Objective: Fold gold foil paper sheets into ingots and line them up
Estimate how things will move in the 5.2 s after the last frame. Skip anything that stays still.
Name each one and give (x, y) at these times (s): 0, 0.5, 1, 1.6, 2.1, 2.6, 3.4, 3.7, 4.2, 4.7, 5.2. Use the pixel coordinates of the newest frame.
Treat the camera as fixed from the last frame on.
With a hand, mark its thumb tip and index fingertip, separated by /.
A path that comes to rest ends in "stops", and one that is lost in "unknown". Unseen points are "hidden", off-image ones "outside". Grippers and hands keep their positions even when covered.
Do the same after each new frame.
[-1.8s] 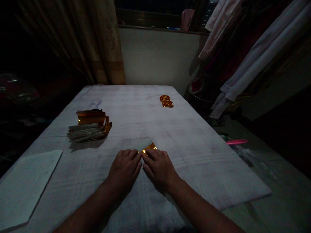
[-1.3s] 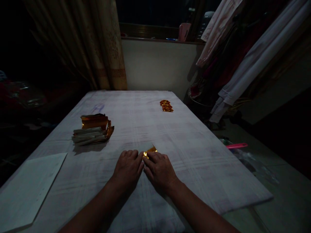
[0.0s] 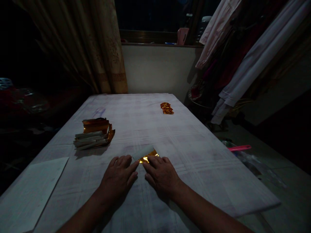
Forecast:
gold foil paper sheet: (146, 155) (146, 157) (149, 158) (149, 159) (145, 160) (146, 162) (145, 159) stops
left hand: (134, 170)/(140, 163) (133, 167)/(138, 163) (144, 170)/(147, 163) (143, 163)/(145, 163) (140, 165)/(144, 164) (136, 178)/(147, 167) (138, 175)/(150, 165) (138, 176)/(150, 166) (142, 173)/(151, 164) (141, 175)/(150, 164) (142, 176)/(151, 164)
right hand: (144, 174)/(142, 165) (147, 174)/(145, 166) (150, 173)/(145, 167) (156, 166)/(153, 160) (151, 165)/(148, 164) (151, 167)/(151, 166) (153, 161)/(156, 164) (153, 161)/(155, 164) (154, 160)/(155, 163) (153, 159)/(155, 163) (154, 158)/(154, 161)

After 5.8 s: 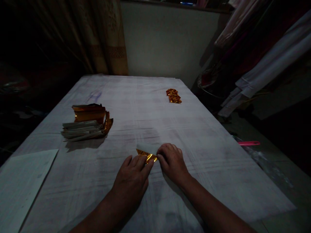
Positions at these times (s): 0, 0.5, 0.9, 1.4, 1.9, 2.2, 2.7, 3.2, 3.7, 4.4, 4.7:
left hand: (142, 173)/(154, 161) (143, 173)/(154, 161) (142, 175)/(152, 164) (143, 171)/(154, 163) (144, 168)/(151, 167) (146, 165)/(151, 163) (139, 156)/(141, 153) (143, 159)/(140, 161) (141, 156)/(142, 153) (142, 156)/(148, 154) (140, 157)/(147, 154)
right hand: (159, 155)/(158, 156) (154, 159)/(150, 156) (155, 159)/(150, 155) (165, 160)/(155, 156) (163, 164)/(158, 158) (154, 165)/(148, 161) (154, 166)/(150, 160) (156, 160)/(153, 159) (156, 150)/(157, 152) (150, 155)/(148, 146) (146, 170)/(147, 149)

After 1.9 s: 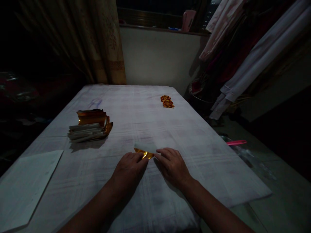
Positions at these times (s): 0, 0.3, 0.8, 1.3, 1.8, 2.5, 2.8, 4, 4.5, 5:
left hand: (141, 164)/(147, 163) (143, 160)/(147, 159) (137, 153)/(139, 152) (140, 155)/(138, 158) (139, 153)/(139, 151) (140, 153)/(145, 151) (138, 154)/(144, 152) (134, 165)/(143, 160) (144, 161)/(145, 154) (143, 163)/(146, 153)
right hand: (158, 159)/(153, 155) (150, 161)/(144, 158) (150, 162)/(147, 157) (152, 157)/(149, 156) (152, 148)/(153, 151) (147, 153)/(145, 145) (143, 166)/(144, 148) (153, 167)/(149, 154) (156, 164)/(150, 156) (156, 164)/(150, 157)

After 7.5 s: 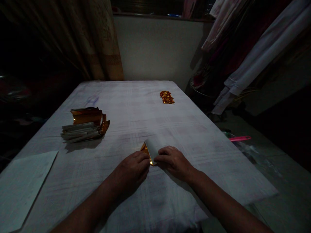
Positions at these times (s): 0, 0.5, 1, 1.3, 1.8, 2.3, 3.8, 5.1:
gold foil paper sheet: (149, 153) (148, 154) (146, 151) (145, 152) (145, 153) (145, 153) (148, 153) (142, 158)
left hand: (148, 166)/(153, 166) (148, 170)/(154, 166) (145, 173)/(154, 169) (145, 174)/(154, 167) (147, 174)/(155, 168) (148, 174)/(155, 169) (135, 164)/(139, 164) (140, 175)/(147, 169)
right hand: (157, 163)/(154, 161) (157, 160)/(156, 160) (154, 159)/(154, 159) (152, 158)/(153, 158) (151, 158)/(152, 157) (149, 158)/(151, 155) (161, 149)/(155, 146) (151, 168)/(149, 167)

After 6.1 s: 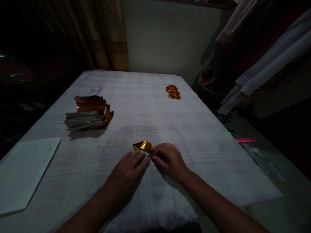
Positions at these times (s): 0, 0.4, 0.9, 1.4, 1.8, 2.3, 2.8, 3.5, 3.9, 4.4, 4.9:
gold foil paper sheet: (144, 149) (145, 148) (144, 149) (144, 149) (144, 149) (144, 149) (143, 151) (142, 151) (141, 153) stops
left hand: (143, 169)/(152, 159) (141, 168)/(151, 159) (141, 168)/(151, 159) (139, 170)/(150, 160) (140, 169)/(149, 161) (143, 172)/(149, 162) (139, 172)/(144, 165) (141, 173)/(146, 165) (126, 161)/(128, 160) (130, 160)/(135, 155) (131, 158)/(136, 157)
right hand: (154, 156)/(155, 157) (159, 157)/(152, 152) (155, 156)/(149, 154) (151, 157)/(151, 154) (153, 155)/(151, 153) (154, 155)/(151, 153) (153, 155)/(150, 153) (152, 156)/(150, 154) (152, 155)/(148, 153) (152, 159)/(146, 156) (150, 162)/(145, 158)

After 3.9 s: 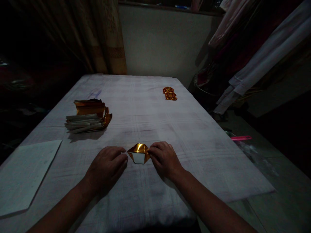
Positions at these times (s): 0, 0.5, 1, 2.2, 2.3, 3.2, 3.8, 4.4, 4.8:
gold foil paper sheet: (139, 153) (140, 155) (140, 155) (140, 150) (140, 150) (139, 148) (141, 147) (138, 148) (140, 146)
left hand: (125, 160)/(126, 160) (129, 160)/(133, 155) (129, 158)/(134, 157) (132, 153)/(130, 157) (132, 152)/(130, 156) (130, 150)/(129, 154) (132, 151)/(137, 145) (127, 153)/(134, 146) (130, 155)/(136, 147)
right hand: (150, 154)/(146, 153) (149, 158)/(144, 156) (148, 162)/(143, 158) (150, 152)/(150, 155) (149, 151)/(150, 155) (148, 145)/(151, 149) (149, 145)/(146, 142) (143, 152)/(141, 142) (145, 152)/(144, 141)

